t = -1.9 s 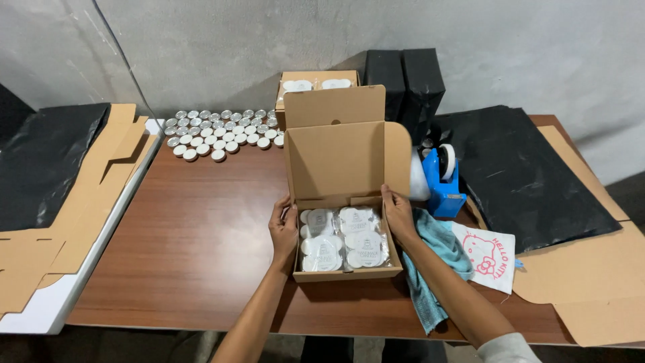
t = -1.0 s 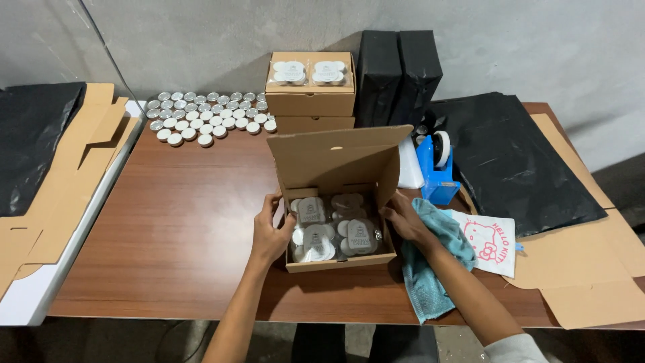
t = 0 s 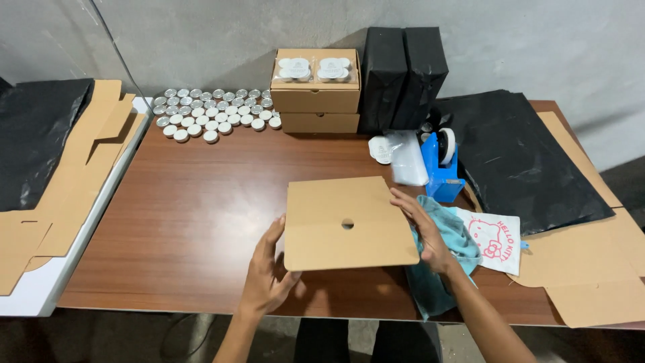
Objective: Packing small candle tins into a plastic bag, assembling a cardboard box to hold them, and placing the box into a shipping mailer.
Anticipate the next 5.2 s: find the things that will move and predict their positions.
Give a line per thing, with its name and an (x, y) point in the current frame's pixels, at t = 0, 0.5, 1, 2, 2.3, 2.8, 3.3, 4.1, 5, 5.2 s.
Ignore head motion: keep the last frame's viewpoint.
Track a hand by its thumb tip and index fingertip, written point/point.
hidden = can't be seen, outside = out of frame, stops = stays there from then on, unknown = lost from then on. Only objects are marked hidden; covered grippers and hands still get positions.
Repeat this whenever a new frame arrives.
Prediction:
brown cardboard box: (347, 224) (344, 218) (343, 218) (331, 178) (326, 157) stops
black plastic mailer bag: (519, 161) (519, 161) (519, 161) (519, 161) (519, 161) (519, 155) (523, 159) (269, 274) (285, 255) (282, 254)
left hand: (299, 269)/(283, 220) (302, 242)/(282, 211) (304, 260)/(300, 241) (297, 214)/(299, 200) (296, 189)/(296, 176) (277, 262)/(265, 231) (268, 267)/(262, 241) (189, 251)/(237, 226) (257, 267)/(236, 237) (275, 276)/(260, 247)
right hand: (426, 256)/(391, 200) (396, 230)/(402, 197) (389, 254)/(391, 235) (369, 208)/(358, 193) (361, 185)/(353, 172) (518, 199)/(555, 196) (599, 177)/(603, 174) (399, 325)/(399, 316) (354, 188)/(349, 133) (352, 196)/(353, 144)

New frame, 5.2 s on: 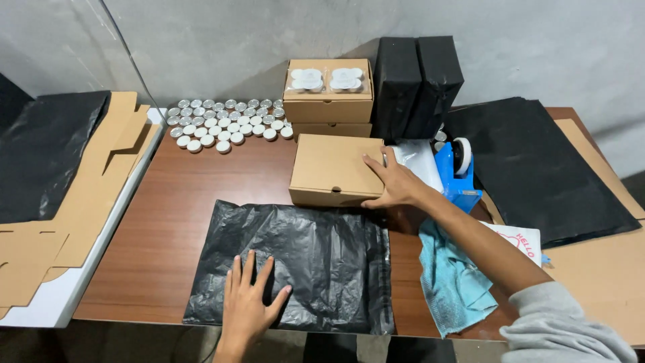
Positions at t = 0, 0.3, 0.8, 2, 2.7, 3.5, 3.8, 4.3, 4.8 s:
brown cardboard box: (338, 170) (335, 170) (346, 154) (396, 263) (380, 284) (363, 300) (364, 315) (353, 286) hidden
black plastic mailer bag: (294, 267) (292, 267) (286, 258) (266, 243) (273, 225) (305, 209) (327, 213) (339, 223) (338, 222)
left hand: (287, 289)/(272, 259) (284, 290)/(270, 257) (305, 277)/(298, 257) (323, 277)/(322, 260) (318, 267)/(321, 257) (305, 304)/(306, 293) outside/(302, 290) (334, 311)/(289, 286) (321, 280)/(311, 293)
right hand: (365, 208)/(365, 155) (372, 217)/(367, 141) (383, 198)/(379, 143) (442, 316)/(428, 248) (427, 339)/(419, 254) (386, 235)/(401, 254) outside/(401, 260) (386, 318)/(401, 269) (401, 272)/(392, 259)

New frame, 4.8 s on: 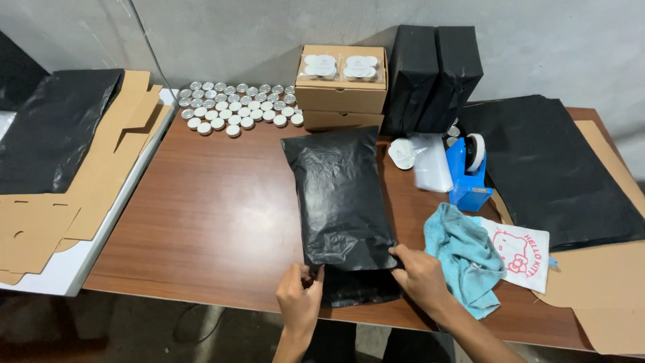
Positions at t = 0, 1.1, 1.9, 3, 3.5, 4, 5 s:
black plastic mailer bag: (341, 212) (342, 201) (347, 218) (345, 190) (343, 185) (344, 182) (348, 183)
left hand: (321, 268)/(309, 279) (307, 231)/(316, 211) (278, 275)/(297, 266) (286, 238)/(297, 243) (289, 210)/(294, 222) (308, 222)/(316, 205) (337, 229)/(329, 202)
right hand: (401, 265)/(393, 251) (390, 217)/(366, 192) (427, 242)/(406, 235) (394, 249)/(394, 223) (403, 200)/(416, 225) (400, 201)/(412, 223) (482, 184)/(480, 184)

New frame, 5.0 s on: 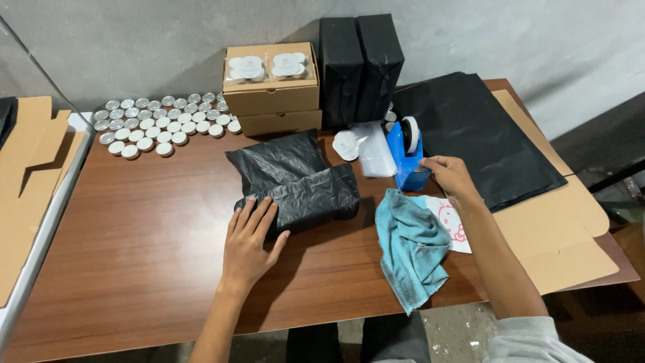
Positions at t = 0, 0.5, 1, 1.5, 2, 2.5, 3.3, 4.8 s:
black plastic mailer bag: (292, 184) (292, 183) (293, 181) (291, 185) (279, 187) (277, 186) (276, 186) (316, 297)
strip of clear tape: (417, 159) (420, 169) (419, 174) (367, 182) (291, 183) (290, 184) (284, 189) hidden
left hand: (289, 232)/(276, 207) (291, 231)/(276, 206) (294, 230)/(276, 204) (305, 227)/(281, 197) (307, 227)/(281, 196) (309, 228)/(285, 193) (312, 229)/(286, 194) outside/(275, 348)
right hand: (421, 162)/(419, 162) (430, 170)/(429, 179) (425, 175)/(419, 178) (367, 190)/(363, 188) (290, 184)/(291, 178) (292, 184)/(290, 177) (293, 194)/(286, 186) (373, 314)/(360, 315)

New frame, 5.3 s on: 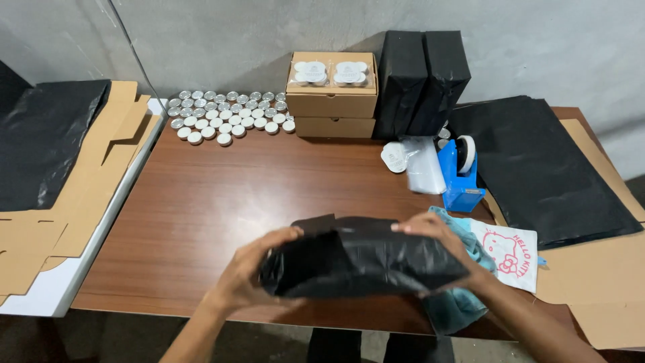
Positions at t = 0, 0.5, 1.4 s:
black plastic mailer bag: (361, 258) (334, 159) (333, 156)
left hand: (303, 300)/(291, 234) (301, 127)/(287, 124) (294, 147)/(287, 137)
right hand: (415, 294)/(407, 229) (373, 138)/(371, 145) (363, 153)/(377, 134)

